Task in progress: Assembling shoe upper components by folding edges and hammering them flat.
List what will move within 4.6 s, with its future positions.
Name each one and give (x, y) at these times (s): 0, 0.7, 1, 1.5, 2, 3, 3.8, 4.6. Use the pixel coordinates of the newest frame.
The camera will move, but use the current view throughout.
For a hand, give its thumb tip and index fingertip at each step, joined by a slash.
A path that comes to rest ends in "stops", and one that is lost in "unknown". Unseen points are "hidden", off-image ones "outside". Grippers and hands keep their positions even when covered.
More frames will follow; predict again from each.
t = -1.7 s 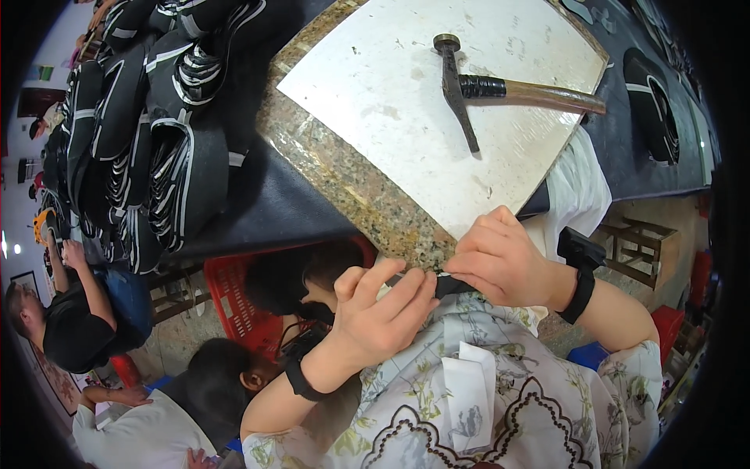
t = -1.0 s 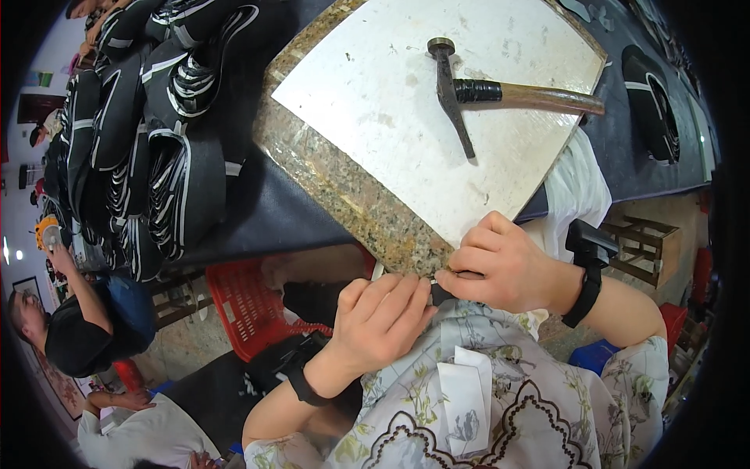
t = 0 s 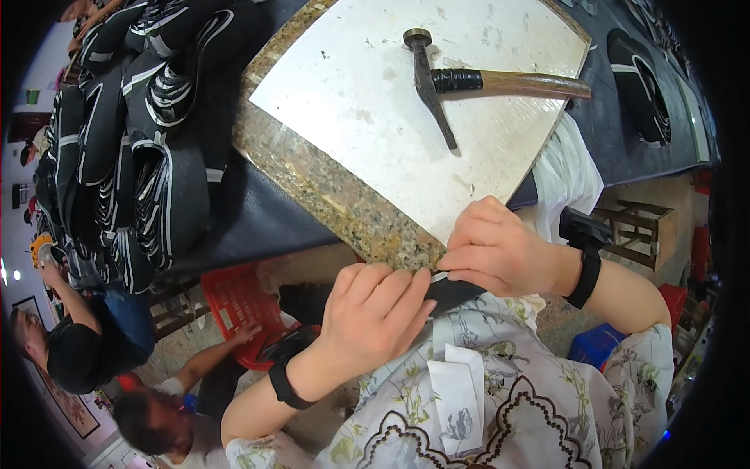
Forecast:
wooden-handled hammer: (464, 81) (464, 81) (464, 81) (464, 81) (464, 81) (464, 81) (464, 81) (510, 269)
black shoe upper with gray trim: (449, 292) (441, 288) (441, 284) (442, 282) (443, 283) (435, 290) (455, 275) (453, 277)
left hand: (420, 304)/(429, 276) (418, 269)/(422, 264) (417, 268)/(421, 263) (417, 269)/(423, 263) (416, 290)/(426, 277) (422, 298)/(420, 287) (424, 300)/(424, 285) (417, 304)/(433, 276)
right hand: (459, 276)/(452, 272) (456, 273)/(456, 260) (457, 268)/(457, 253) (453, 267)/(449, 254) (462, 276)/(450, 266) (469, 279)/(450, 276) (478, 234)/(451, 226) (486, 277)/(485, 252)

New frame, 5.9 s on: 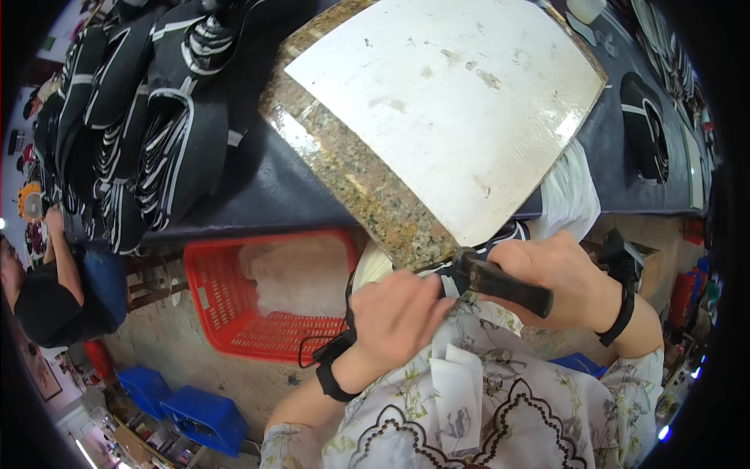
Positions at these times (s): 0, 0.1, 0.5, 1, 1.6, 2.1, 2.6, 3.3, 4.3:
wooden-handled hammer: (498, 281) (498, 282) (492, 281) (492, 278) (491, 276) (489, 287) (483, 289) (490, 284) (485, 88)
black shoe upper with gray trim: (451, 283) (440, 285) (440, 286) (447, 289) (446, 285) (446, 289) (440, 291) (420, 291) (389, 370)
left hand: (445, 299)/(441, 278) (441, 298)/(425, 272) (439, 299)/(422, 275) (428, 298)/(427, 280) (435, 294)/(433, 283) (436, 294)/(430, 281) (432, 293)/(428, 283) (431, 295)/(395, 259) (295, 378)/(268, 357)
right hand: (496, 297)/(506, 273) (501, 298)/(509, 272) (485, 297)/(499, 273) (478, 295)/(504, 268) (485, 294)/(501, 264) (479, 302)/(501, 271) (470, 307)/(491, 276) (497, 294)/(499, 271) (477, 102)/(480, 67)

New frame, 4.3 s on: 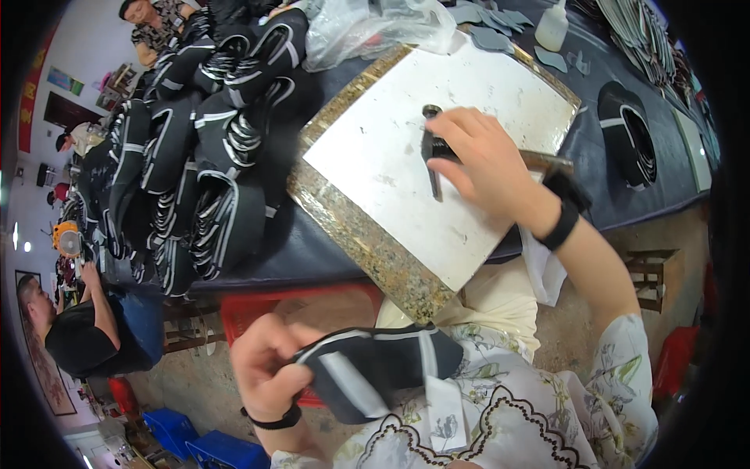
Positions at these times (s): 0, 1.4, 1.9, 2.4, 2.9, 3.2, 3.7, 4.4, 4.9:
black shoe upper with gray trim: (375, 366) (515, 258) (518, 249) (520, 246) (517, 192) (512, 179) (518, 149) (528, 146) (575, 159)
left hand: (306, 362)/(291, 356) (498, 176)/(486, 173) (508, 195)/(495, 216) (502, 181)/(505, 185) (481, 128)/(498, 96) (492, 110)/(523, 113) (509, 184)/(511, 188) (514, 202)/(512, 198) (521, 236)/(541, 230)
right hand: (444, 164)/(441, 135) (555, 186)/(545, 175) (549, 195)/(540, 192) (547, 174)/(537, 181) (566, 145)/(551, 149) (592, 119)/(544, 115) (552, 157)/(538, 146) (550, 182)/(544, 166) (562, 234)/(574, 212)

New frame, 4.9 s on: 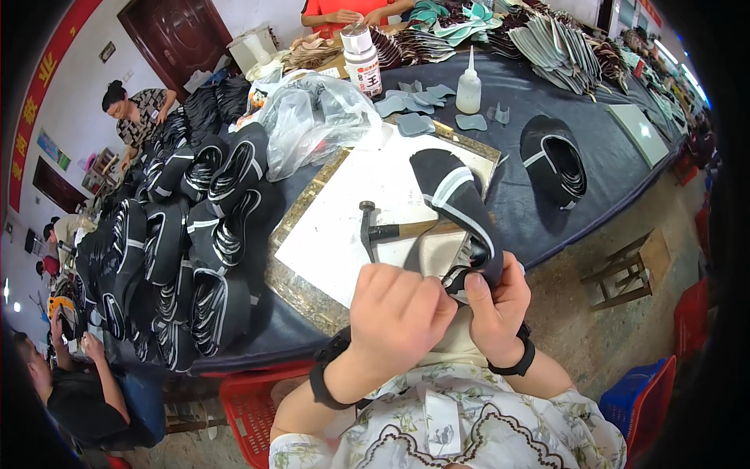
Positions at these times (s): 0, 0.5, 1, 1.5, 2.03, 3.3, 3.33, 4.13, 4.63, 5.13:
black shoe upper with gray trim: (463, 223) (415, 176) (410, 176) (409, 178) (405, 175) (418, 188) (420, 188) (421, 168) (386, 233) (417, 219)
left hand: (429, 291)/(438, 284) (431, 285)/(433, 275) (423, 275)/(424, 270) (427, 265)/(416, 262) (416, 265)/(413, 264) (419, 261)/(415, 264) (418, 262)/(415, 265) (403, 237)/(412, 221) (387, 203)/(379, 206) (405, 230)/(389, 240)
right hand: (465, 280)/(476, 261) (460, 265)/(466, 236) (446, 265)/(457, 236) (440, 261)/(450, 237) (438, 254)/(446, 225) (438, 246)/(449, 221) (438, 246)/(449, 222) (453, 185)/(423, 201) (415, 211)/(411, 190) (421, 215)/(423, 221)

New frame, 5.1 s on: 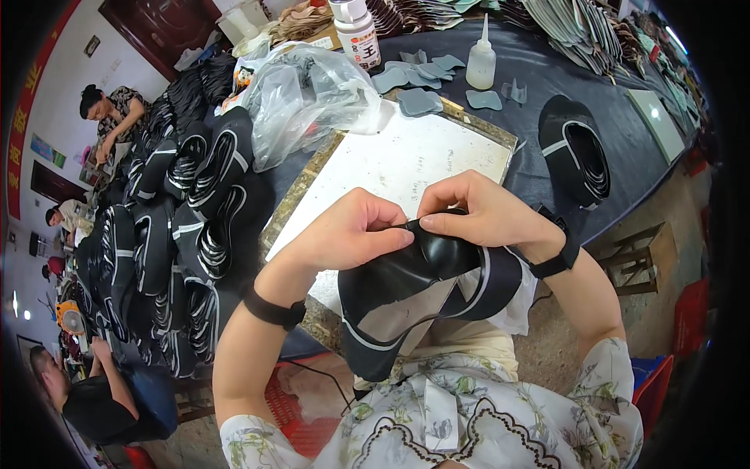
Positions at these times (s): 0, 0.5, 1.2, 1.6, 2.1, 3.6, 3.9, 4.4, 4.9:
black shoe upper with gray trim: (422, 281) (432, 256) (579, 159) (577, 150) (583, 136) (570, 135) stops
black shoe upper with gray trim: hidden hidden hidden hidden hidden (310, 229) (346, 256) (362, 256) (321, 312)
left hand: (408, 240)/(389, 252) (426, 191)/(420, 131) (581, 91)/(585, 66) (569, 134)/(539, 103) (509, 181)/(508, 144) (257, 222)/(257, 224) (343, 273)/(337, 266) (354, 282)/(354, 278) (327, 343)/(319, 340)
right hand: (427, 225)/(429, 230) (473, 176)/(468, 161) (608, 232)/(617, 237) (596, 206)/(599, 185) (590, 173)/(597, 152) (406, 233)/(381, 215) (390, 259)/(369, 243) (407, 287)/(384, 272) (421, 288)/(404, 268)

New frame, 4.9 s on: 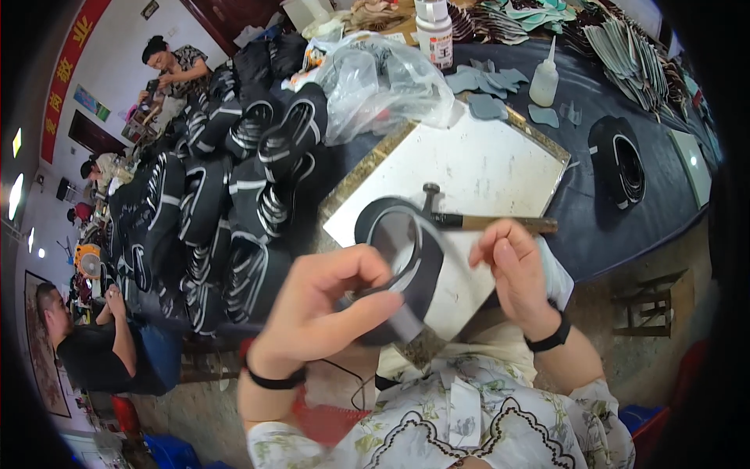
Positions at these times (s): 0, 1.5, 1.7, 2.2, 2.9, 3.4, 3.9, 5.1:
wooden-handled hammer: (466, 223) (466, 223) (466, 223) (466, 223) (466, 223) (466, 223) (466, 223) (471, 361)
black shoe upper with gray trim: (398, 267) (428, 357) stops
left hand: (398, 300)/(390, 297) (418, 359)/(416, 349) (420, 361)/(419, 350) (417, 364)/(421, 355) stops
right hand: (486, 264)/(471, 245) (438, 354)/(435, 345) (438, 357)/(434, 348) (447, 355)/(436, 350) (454, 352)/(439, 352) (462, 352)/(449, 351) (458, 353)/(442, 351) (475, 365)/(486, 348)

